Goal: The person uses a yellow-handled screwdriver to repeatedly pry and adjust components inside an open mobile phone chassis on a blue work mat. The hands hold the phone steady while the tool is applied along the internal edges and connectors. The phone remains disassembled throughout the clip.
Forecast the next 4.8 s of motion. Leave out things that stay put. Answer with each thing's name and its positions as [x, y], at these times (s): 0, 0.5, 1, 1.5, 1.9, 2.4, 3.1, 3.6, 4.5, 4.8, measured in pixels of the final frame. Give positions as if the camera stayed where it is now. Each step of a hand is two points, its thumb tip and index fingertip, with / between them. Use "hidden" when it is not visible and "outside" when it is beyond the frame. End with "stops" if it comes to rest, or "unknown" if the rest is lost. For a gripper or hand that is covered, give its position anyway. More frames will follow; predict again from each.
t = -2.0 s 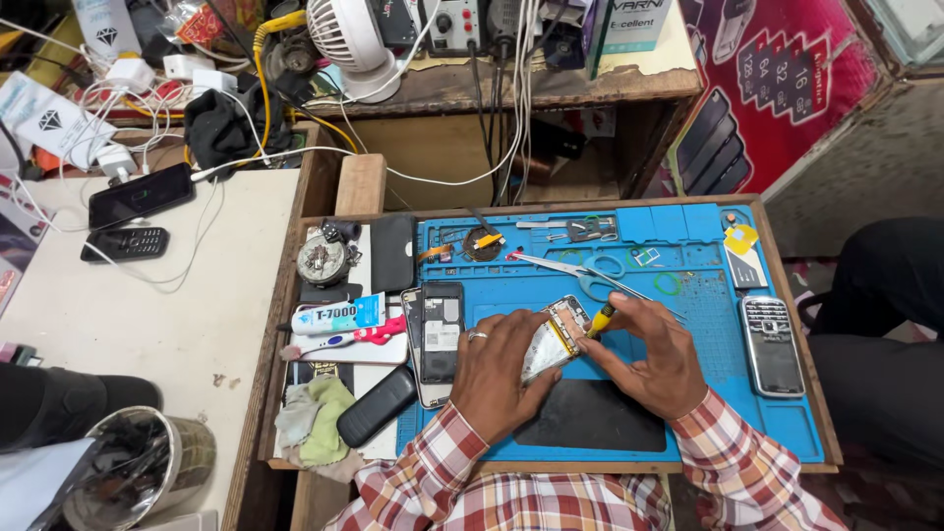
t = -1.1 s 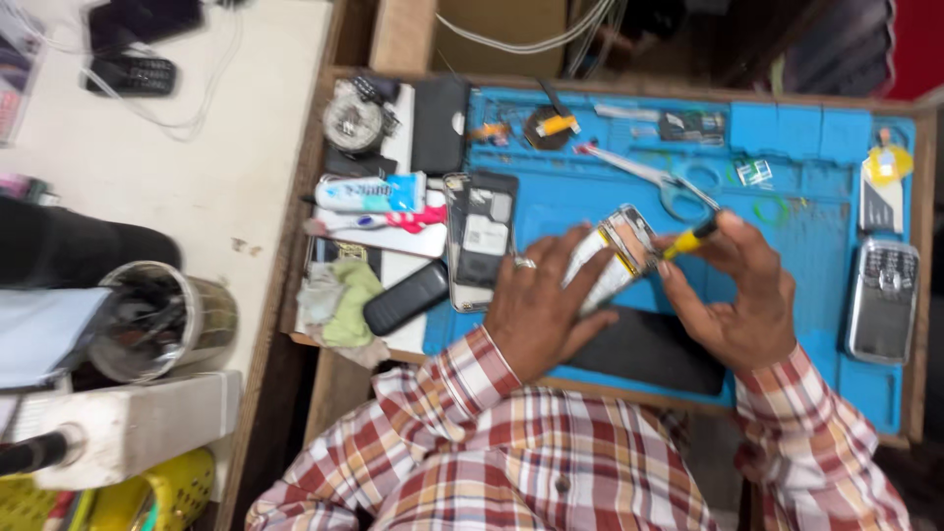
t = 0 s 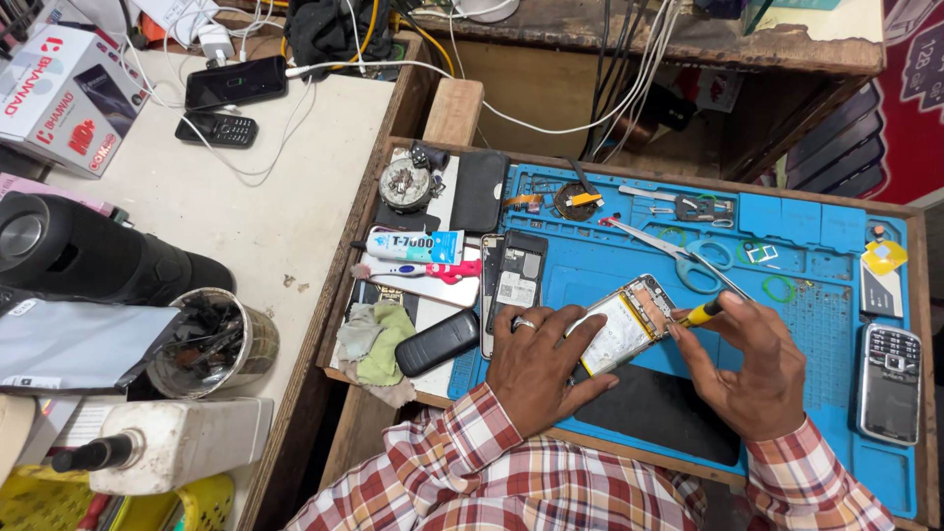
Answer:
yellow and black screwdriver: [702, 311] [702, 312] [694, 312] [699, 315] [701, 314] [706, 313] [686, 322] [692, 320] [698, 317] [700, 320]
right hand: [683, 329]/[730, 291] [677, 332]/[735, 288] [674, 336]/[724, 288] [673, 330]/[722, 293] [674, 329]/[732, 289] [675, 336]/[736, 286] [667, 336]/[706, 311] [669, 338]/[714, 308] [677, 339]/[718, 295] [674, 340]/[718, 306]

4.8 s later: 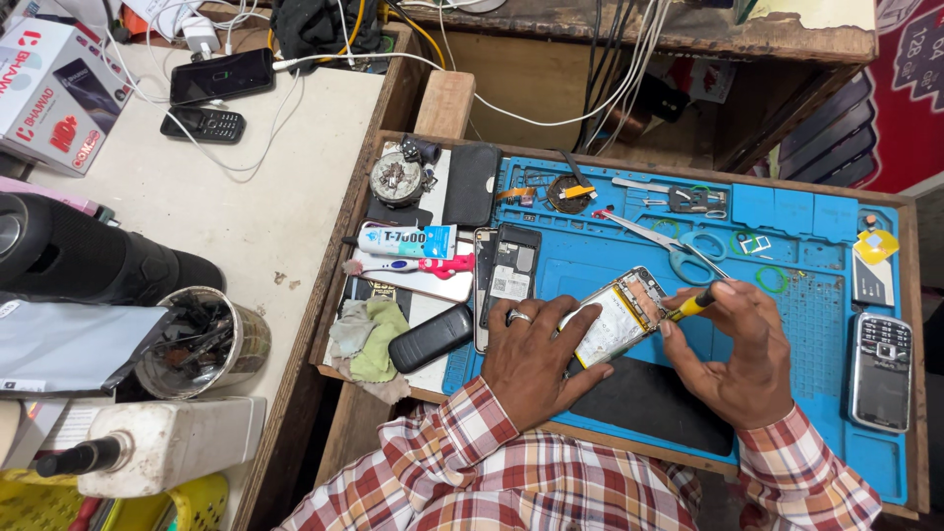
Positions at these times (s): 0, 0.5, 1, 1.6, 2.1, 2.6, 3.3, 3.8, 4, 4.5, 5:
right hand: [668, 325]/[712, 289] [673, 323]/[721, 289] [672, 318]/[725, 278] [675, 322]/[717, 281] [675, 317]/[736, 274] [673, 325]/[722, 282] [679, 319]/[726, 283] [678, 319]/[728, 283] [681, 326]/[729, 280] [679, 326]/[730, 279] [676, 334]/[721, 286]

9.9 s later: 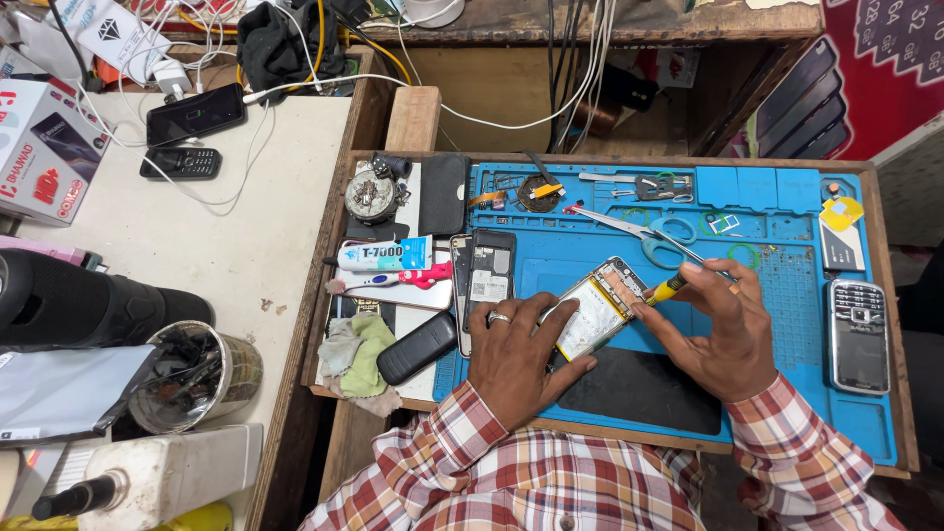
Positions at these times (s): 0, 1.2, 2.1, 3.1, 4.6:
yellow and black screwdriver: [665, 291] [660, 290] [708, 274] [683, 288] [685, 288]
left hand: [592, 364]/[569, 305] [589, 364]/[567, 305] [590, 364]/[569, 310] [615, 350]/[611, 339] [609, 349]/[597, 344]
right hand: [642, 311]/[686, 269] [642, 308]/[682, 269] [680, 287]/[759, 233] [656, 307]/[723, 249] [661, 306]/[726, 249]

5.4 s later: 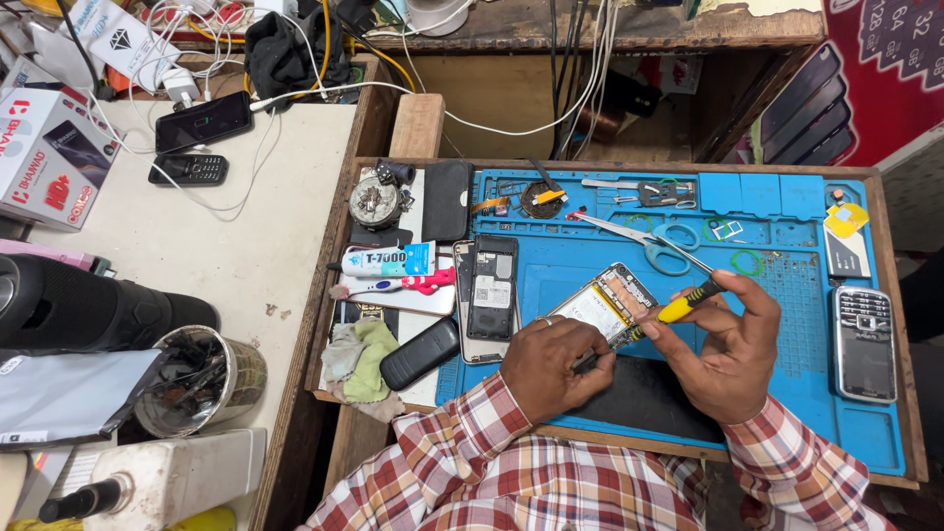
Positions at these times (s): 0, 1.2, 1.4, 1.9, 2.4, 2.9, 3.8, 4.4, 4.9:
yellow and black screwdriver: [676, 310] [667, 318] [721, 291] [703, 292] [696, 294] [706, 291] [738, 304] [707, 315] [696, 315]
open smartphone chassis with white battery: [593, 311] [595, 311] [593, 313] [598, 318] [599, 319] [606, 323] [601, 330] [599, 316] [595, 314]
left hand: [611, 361]/[595, 355] [613, 363]/[598, 358] [620, 363]/[599, 351] [609, 358]/[596, 341] [612, 362]/[594, 335] [612, 366]/[602, 333] [596, 366]/[617, 313] [597, 354]/[612, 314] [605, 363]/[612, 341]
right hand: [651, 326]/[715, 271] [646, 337]/[711, 288] [683, 299]/[769, 259] [685, 296]/[735, 265] [675, 303]/[722, 270] [680, 296]/[745, 258] [711, 308]/[789, 269] [683, 322]/[746, 282] [670, 327]/[739, 281]

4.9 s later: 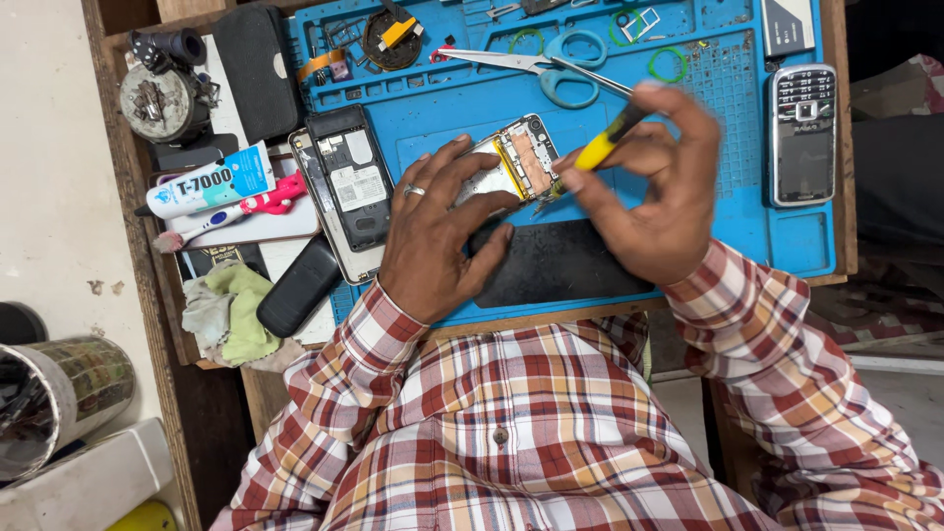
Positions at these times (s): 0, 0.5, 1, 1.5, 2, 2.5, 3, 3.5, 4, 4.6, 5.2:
yellow and black screwdriver: [596, 152] [608, 129] [611, 128] [615, 153] [612, 164] [595, 189] [632, 123] [622, 133] [604, 149] [613, 135] [620, 155]
left hand: [508, 233]/[510, 206] [535, 234]/[522, 218] [529, 232]/[524, 219] [524, 227]/[514, 219] [527, 232]/[517, 224] [523, 228]/[513, 223] [519, 217]/[496, 163] [517, 215]/[496, 168] [520, 216]/[510, 176] [538, 236]/[525, 227] [534, 236]/[524, 224]
right hand: [571, 173]/[641, 91] [590, 154]/[667, 53] [587, 150]/[673, 56] [584, 170]/[685, 88] [584, 182]/[684, 106] [565, 208]/[657, 148] [607, 131]/[685, 66] [605, 138]/[674, 80] [583, 158]/[648, 92] [598, 158]/[668, 70] [586, 175]/[619, 139]

